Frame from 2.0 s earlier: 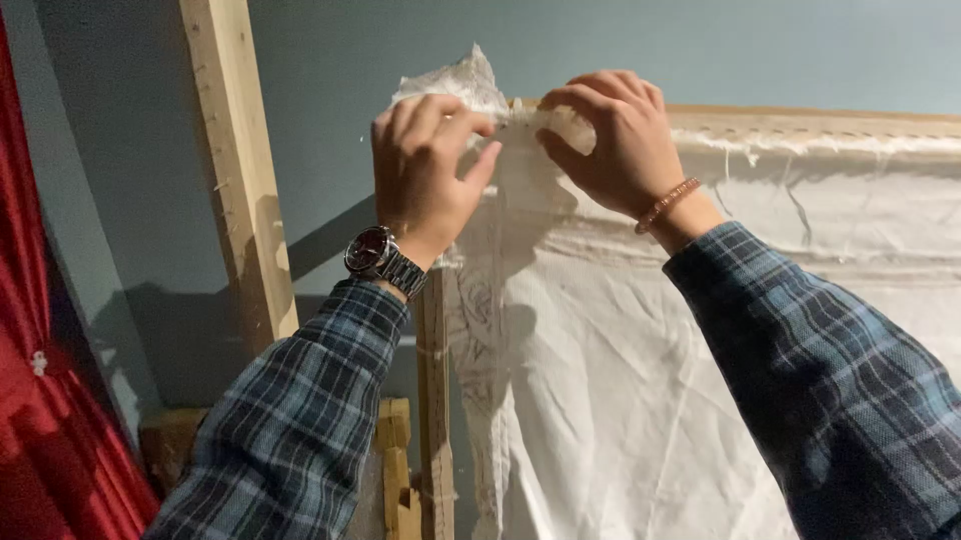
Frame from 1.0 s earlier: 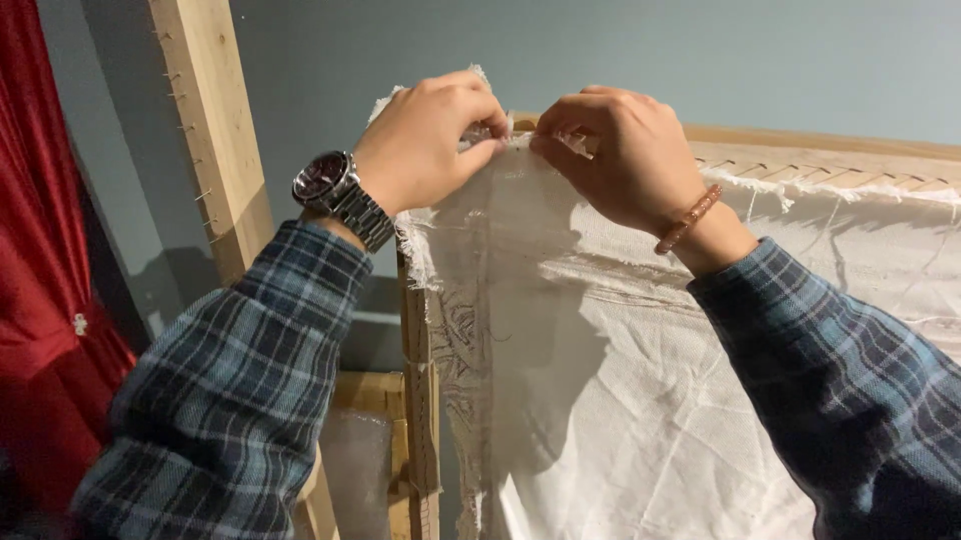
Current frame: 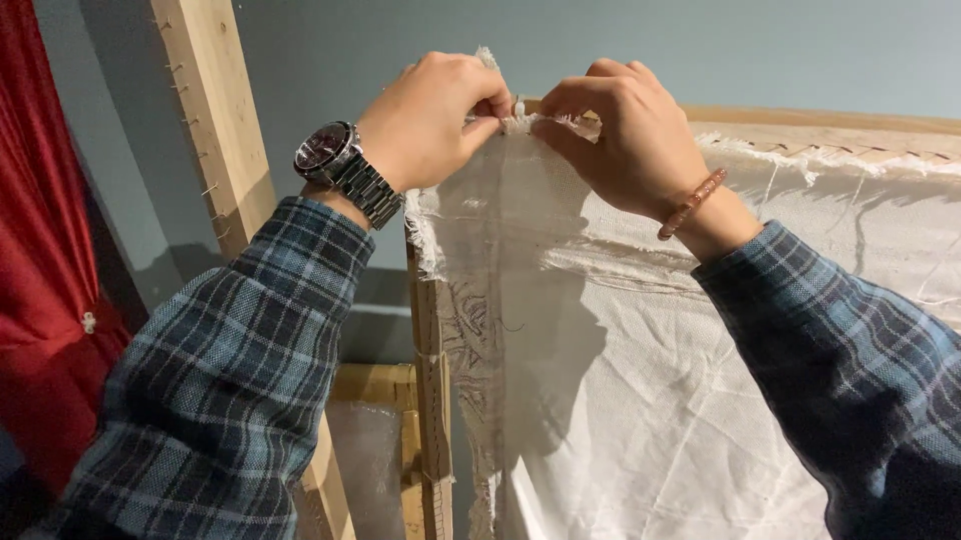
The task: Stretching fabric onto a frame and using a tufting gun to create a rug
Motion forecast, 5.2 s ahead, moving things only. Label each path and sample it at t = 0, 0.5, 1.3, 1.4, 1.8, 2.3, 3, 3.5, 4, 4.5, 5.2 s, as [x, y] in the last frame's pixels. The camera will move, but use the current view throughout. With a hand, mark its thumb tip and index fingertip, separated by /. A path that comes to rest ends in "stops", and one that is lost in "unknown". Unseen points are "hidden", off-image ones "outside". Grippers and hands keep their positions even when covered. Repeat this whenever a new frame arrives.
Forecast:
white frayed tufting fabric: [664, 353] [657, 348] [644, 343] [642, 343] [639, 343] [641, 342] [635, 340] [640, 340] [642, 340] [659, 346] [664, 348]
left hand: [496, 118]/[499, 125] [498, 115]/[496, 119] [487, 110]/[490, 120] [498, 126]/[501, 106] [490, 127]/[496, 122] [495, 124]/[485, 126] [487, 119]/[492, 115] [483, 117]/[503, 127] [494, 131]/[508, 121] [529, 125]/[551, 133] [547, 135]/[550, 134]
right hand: [536, 125]/[544, 124] [537, 126]/[545, 125] [536, 122]/[550, 123] [538, 124]/[550, 128] [540, 120]/[553, 123] [535, 121]/[546, 116] [536, 117]/[552, 118] [533, 133]/[554, 119] [542, 132]/[560, 119] [559, 139]/[583, 127] [565, 124]/[590, 126]

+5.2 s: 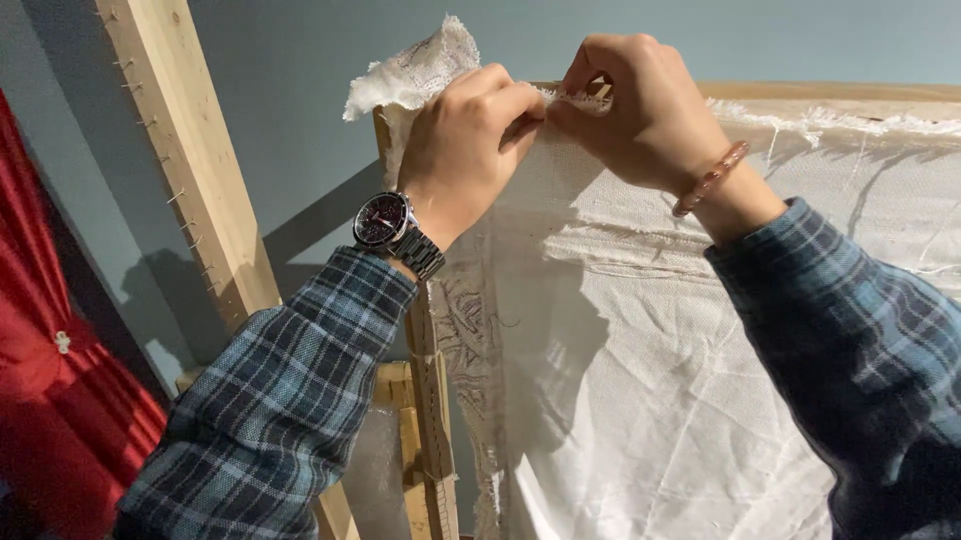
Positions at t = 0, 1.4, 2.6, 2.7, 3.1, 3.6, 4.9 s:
white frayed tufting fabric: [667, 336] [676, 330] [690, 332] [694, 333] [706, 337] [705, 334] [720, 337]
left hand: [533, 120]/[536, 118] [548, 127]/[554, 119] [588, 137]/[597, 115] [595, 138]/[599, 112] [599, 117]/[627, 98] [586, 125]/[599, 119] [648, 136]/[651, 128]
right hand: [551, 107]/[578, 107] [585, 109]/[619, 115] [608, 108]/[635, 109] [636, 69]/[652, 109] [620, 133]/[676, 142] [647, 115]/[667, 123] [700, 68]/[748, 109]

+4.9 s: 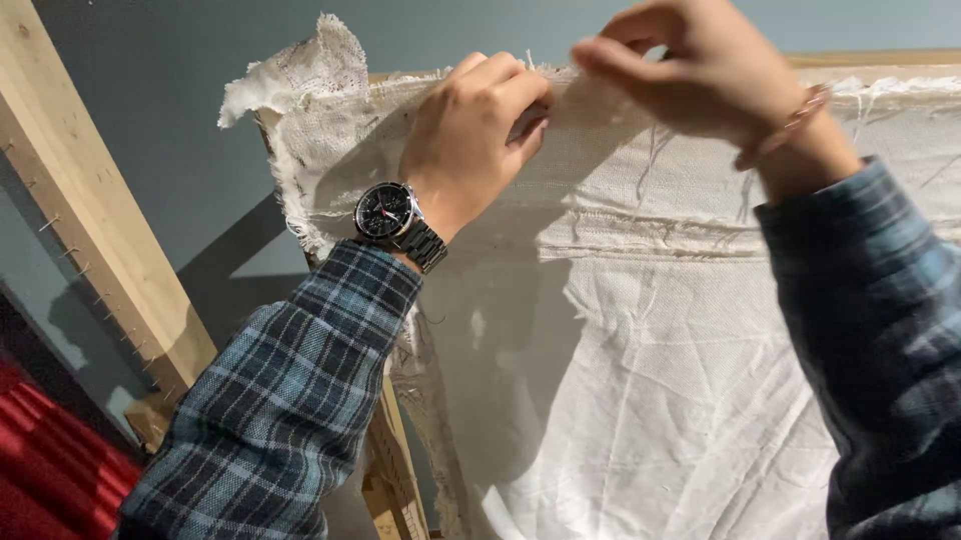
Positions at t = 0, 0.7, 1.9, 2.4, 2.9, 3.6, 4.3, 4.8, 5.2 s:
white frayed tufting fabric: [625, 315] [637, 316] [650, 311] [656, 315] [659, 310] [681, 316] [691, 315] [706, 320] [706, 319]
left hand: [538, 121]/[537, 113] [554, 106]/[558, 109] [584, 108]/[590, 106] [601, 104]/[635, 89] [608, 102]/[620, 100] [639, 103]/[664, 96] [680, 95]/[671, 101] [675, 97]/[713, 72] [690, 94]/[687, 101]
right hand: [574, 49]/[626, 87] [592, 95]/[666, 88] [619, 90]/[651, 95] [635, 103]/[663, 100] [657, 85]/[675, 94] [684, 100]/[718, 107] [729, 53]/[755, 87] [722, 91]/[783, 98] [720, 86]/[755, 98]

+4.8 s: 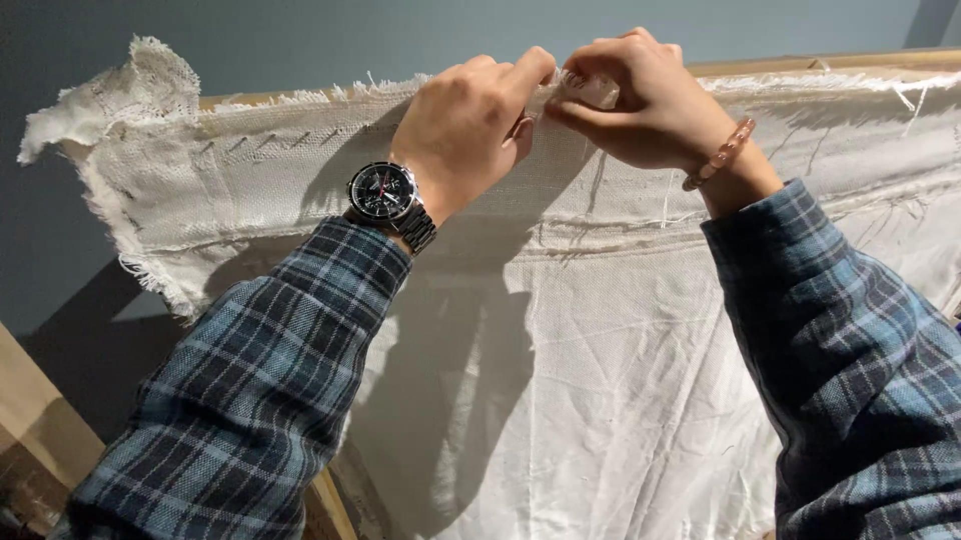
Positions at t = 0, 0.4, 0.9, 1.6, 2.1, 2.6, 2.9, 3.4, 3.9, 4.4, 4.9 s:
white frayed tufting fabric: [565, 318] [569, 317] [573, 318] [583, 320] [586, 318] [582, 316] [589, 317] [583, 313] stops
left hand: [510, 112]/[533, 88] [525, 109]/[522, 115] [522, 104]/[535, 108] [544, 103]/[548, 116] [547, 120]/[551, 118] [556, 125]/[562, 104] [557, 124]/[592, 64] [566, 93]/[589, 83] [583, 101]/[587, 102] [599, 99]/[623, 77] [601, 93]/[615, 93]
right hand: [551, 105]/[600, 110] [551, 101]/[583, 111] [546, 107]/[573, 101] [569, 117]/[600, 112] [579, 101]/[619, 109] [587, 83]/[619, 104] [601, 102]/[609, 96] [607, 93]/[636, 99] [622, 72]/[630, 87] [631, 103]/[649, 102] [628, 90]/[658, 86]

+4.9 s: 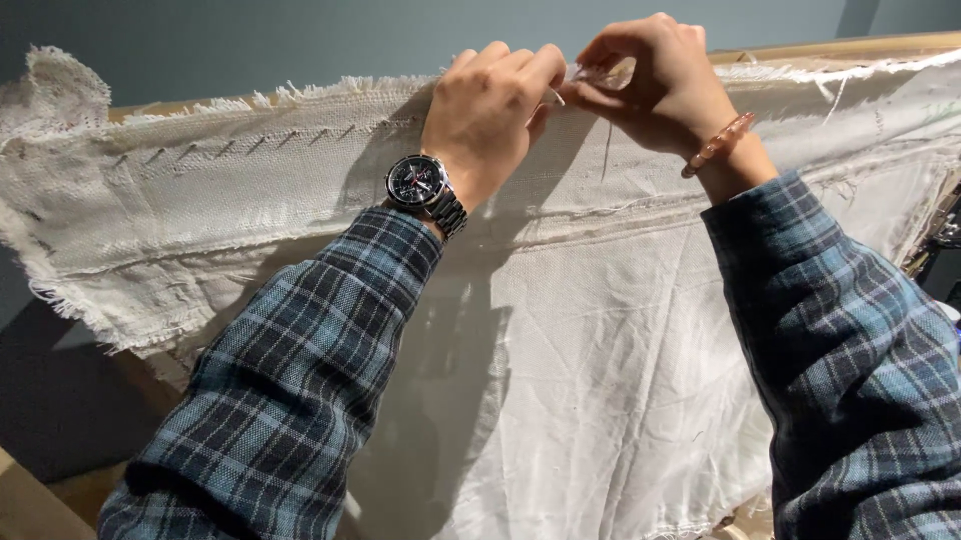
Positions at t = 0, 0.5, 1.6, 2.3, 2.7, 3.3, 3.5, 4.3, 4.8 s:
white frayed tufting fabric: [532, 306] [532, 303] [540, 303] [541, 298] [538, 297] [550, 293] stops
left hand: [532, 91]/[543, 91] [546, 91]/[579, 57] [572, 87]/[607, 53] [576, 83]/[630, 30] [582, 81]/[638, 31] [612, 68]/[665, 28] [618, 68]/[664, 31] [619, 63]/[660, 46] [601, 92]/[646, 41]
right hand: [558, 87]/[587, 82] [586, 104]/[602, 90] [602, 101]/[629, 99] [636, 97]/[634, 72] [624, 86]/[647, 80] [649, 105]/[666, 77] [651, 103]/[671, 79] [652, 82]/[672, 67] [662, 88]/[662, 80]

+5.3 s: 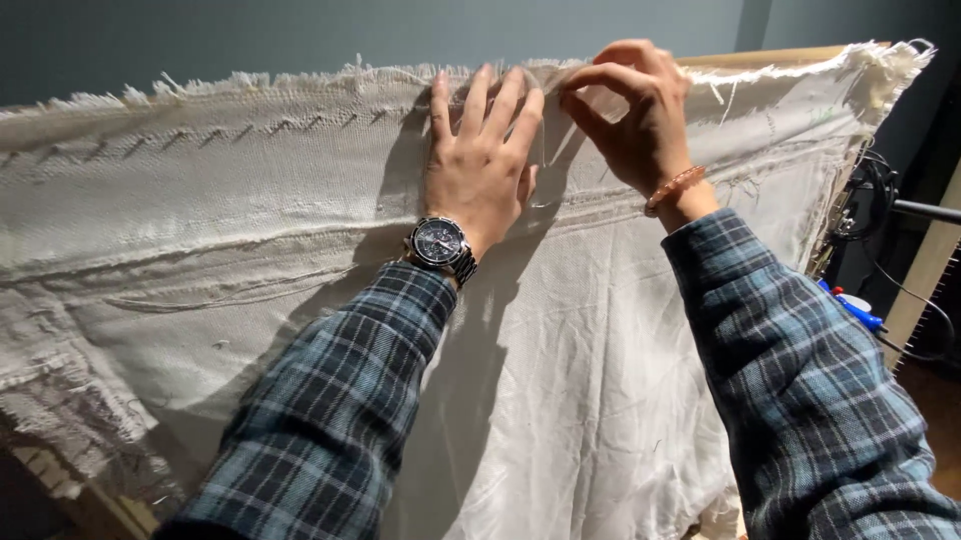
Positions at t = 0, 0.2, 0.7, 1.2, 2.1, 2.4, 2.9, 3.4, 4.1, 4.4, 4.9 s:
white frayed tufting fabric: [480, 300] [490, 305] [522, 318] [520, 312] [521, 308] [517, 305] [522, 298] [539, 274] [579, 251] stops
left hand: [530, 167]/[539, 88] [546, 165]/[542, 84] [581, 195]/[555, 99] [581, 187]/[552, 94] [592, 187]/[553, 94] [586, 186]/[548, 94] [574, 154]/[544, 92] [569, 114]/[550, 91] [576, 106]/[553, 94] [567, 97]/[552, 91] [562, 88]/[552, 91]
right hand: [559, 96]/[566, 87] [567, 103]/[586, 84] [603, 122]/[614, 81] [594, 112]/[604, 76] [590, 107]/[601, 83] [589, 111]/[598, 84] [588, 104]/[592, 86] [592, 91]/[591, 87] [596, 94]/[598, 85] [596, 91]/[606, 83] [595, 92]/[612, 86]

